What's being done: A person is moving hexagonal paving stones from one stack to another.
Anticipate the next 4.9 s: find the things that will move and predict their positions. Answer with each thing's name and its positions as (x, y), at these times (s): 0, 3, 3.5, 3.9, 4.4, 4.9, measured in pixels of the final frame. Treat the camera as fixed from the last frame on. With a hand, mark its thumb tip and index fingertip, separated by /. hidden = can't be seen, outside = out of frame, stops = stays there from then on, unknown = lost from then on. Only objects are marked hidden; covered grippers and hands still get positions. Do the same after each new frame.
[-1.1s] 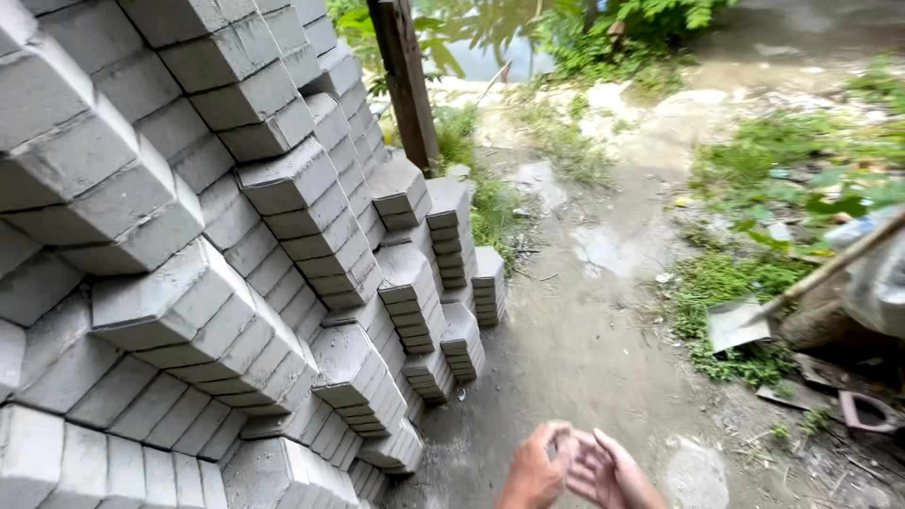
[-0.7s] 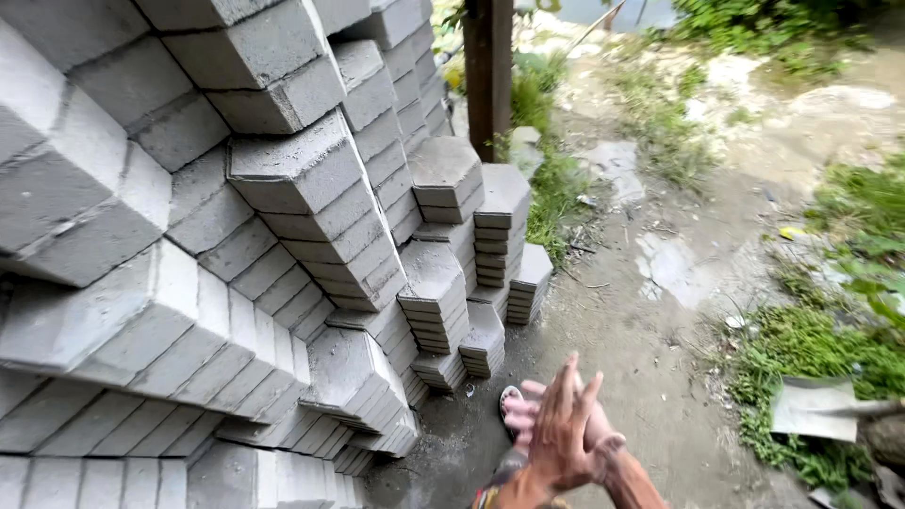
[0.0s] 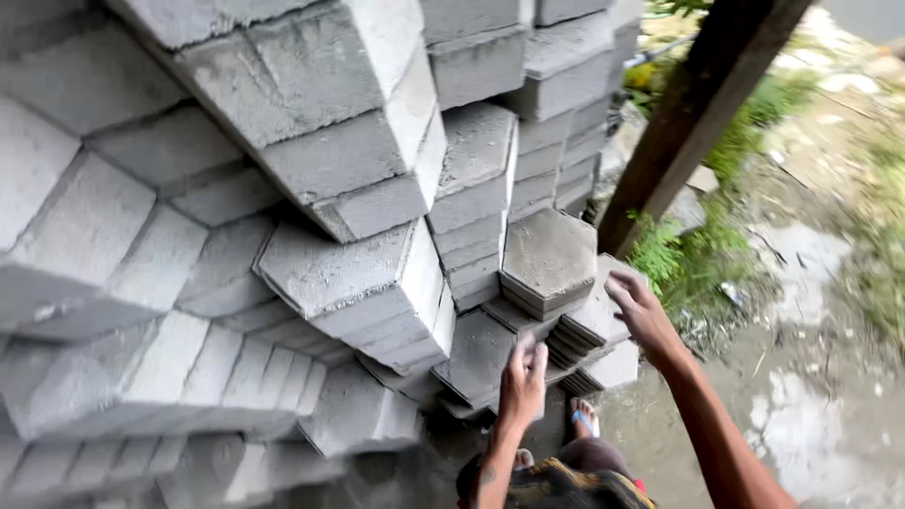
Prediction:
small stack of grey hexagonal paving stones: (549, 254) outside outside outside outside outside
left hand: (541, 347)/(533, 336) outside outside outside outside outside
right hand: (609, 282)/(605, 274) outside unknown

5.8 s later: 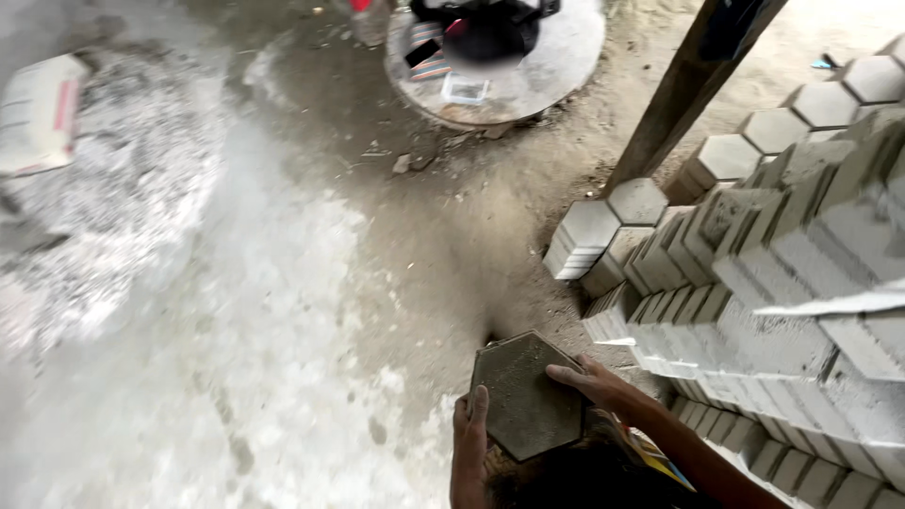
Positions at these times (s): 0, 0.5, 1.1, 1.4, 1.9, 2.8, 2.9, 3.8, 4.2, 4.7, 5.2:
small stack of grey hexagonal paving stones: (527, 396) (510, 203) (547, 19) outside outside outside outside outside outside outside outside
left hand: (481, 386)/(487, 397) (479, 191)/(475, 212) outside/(517, 28) outside outside outside outside outside outside outside outside
right hand: (552, 368)/(574, 355) (532, 168)/(532, 190) outside/(568, 24) outside outside outside outside outside outside outside outside

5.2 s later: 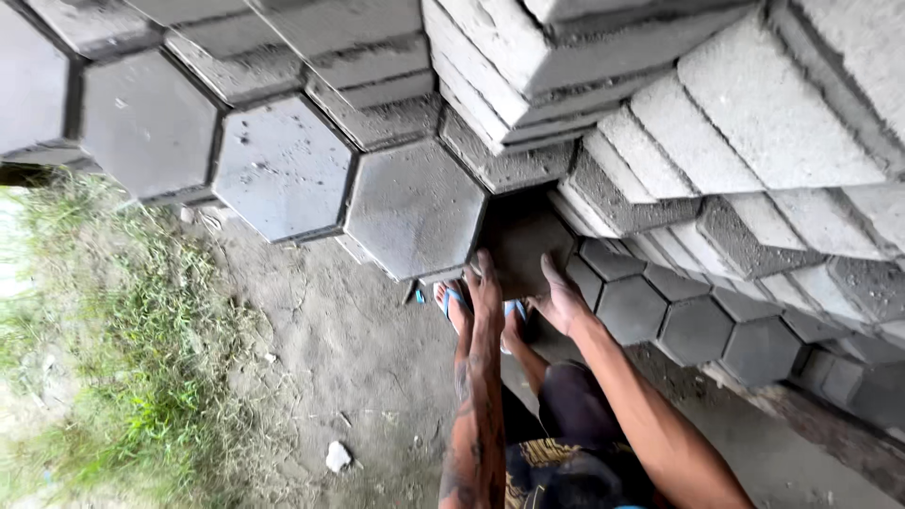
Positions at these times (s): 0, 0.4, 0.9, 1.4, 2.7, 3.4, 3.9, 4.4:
left hand: (489, 248)/(473, 264) (479, 234)/(464, 249) (522, 362)/(523, 358) (530, 460)/(534, 458) outside outside outside outside
right hand: (540, 251)/(533, 259) (541, 243)/(523, 257) (541, 325)/(521, 336) (577, 476)/(557, 476) outside outside outside outside

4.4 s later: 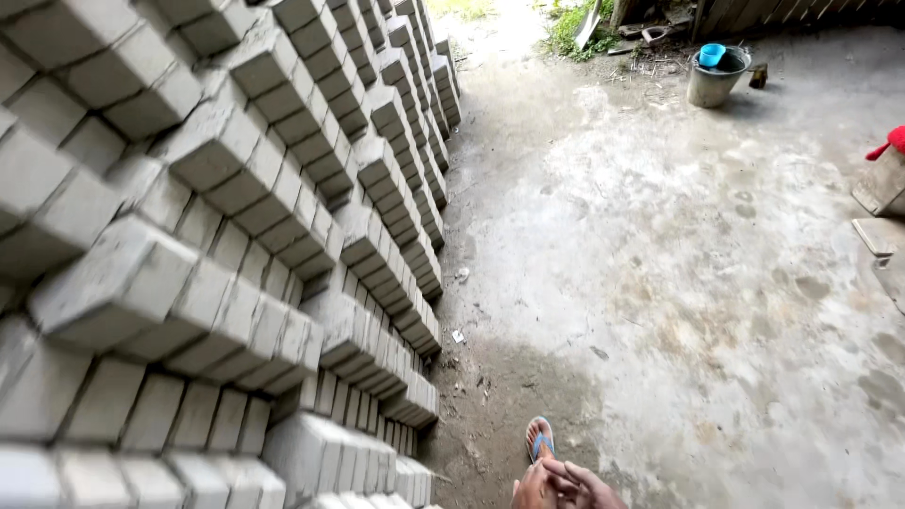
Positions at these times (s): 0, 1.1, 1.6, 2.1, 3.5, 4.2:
left hand: (553, 471)/(550, 449) (528, 57)/(527, 62) (516, 26)/(522, 28) outside outside outside
right hand: (568, 468)/(545, 464) (549, 52)/(537, 67) (530, 3)/(523, 16) outside outside outside

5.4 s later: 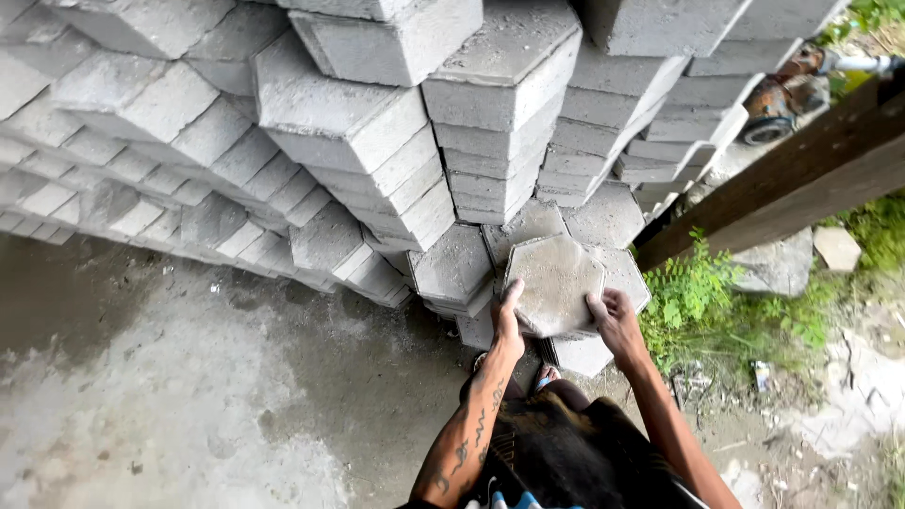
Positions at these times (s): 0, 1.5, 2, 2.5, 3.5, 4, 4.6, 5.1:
small stack of grey hexagonal paving stones: (553, 284) hidden (70, 381) outside outside outside outside outside

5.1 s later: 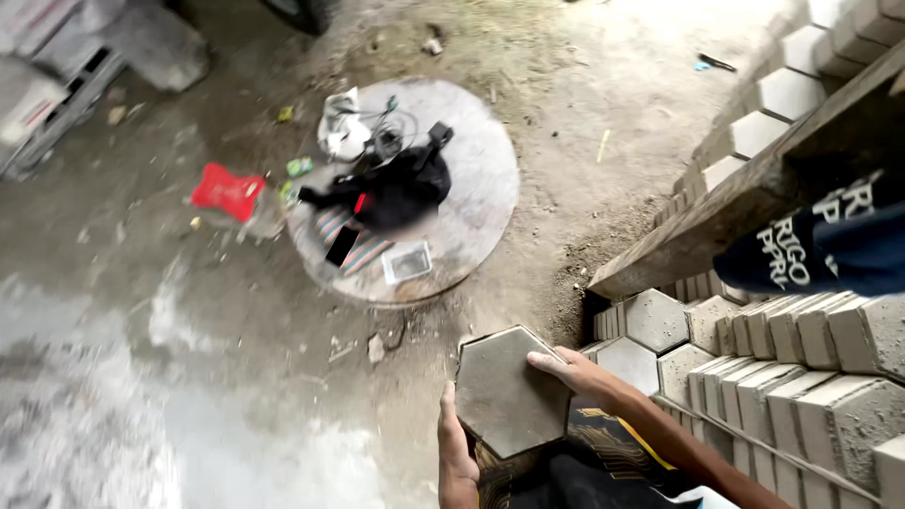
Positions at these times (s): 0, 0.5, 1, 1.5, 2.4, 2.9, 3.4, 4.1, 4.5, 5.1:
small stack of grey hexagonal paving stones: (512, 392) (502, 186) (615, 81) outside outside outside outside outside outside outside
left hand: (446, 383)/(475, 376) (464, 141)/(490, 156) (603, 32)/(606, 56) outside outside outside outside outside outside outside
right hand: (530, 357)/(526, 370) (532, 160)/(530, 169) (653, 52)/(631, 78) outside outside outside outside outside outside outside

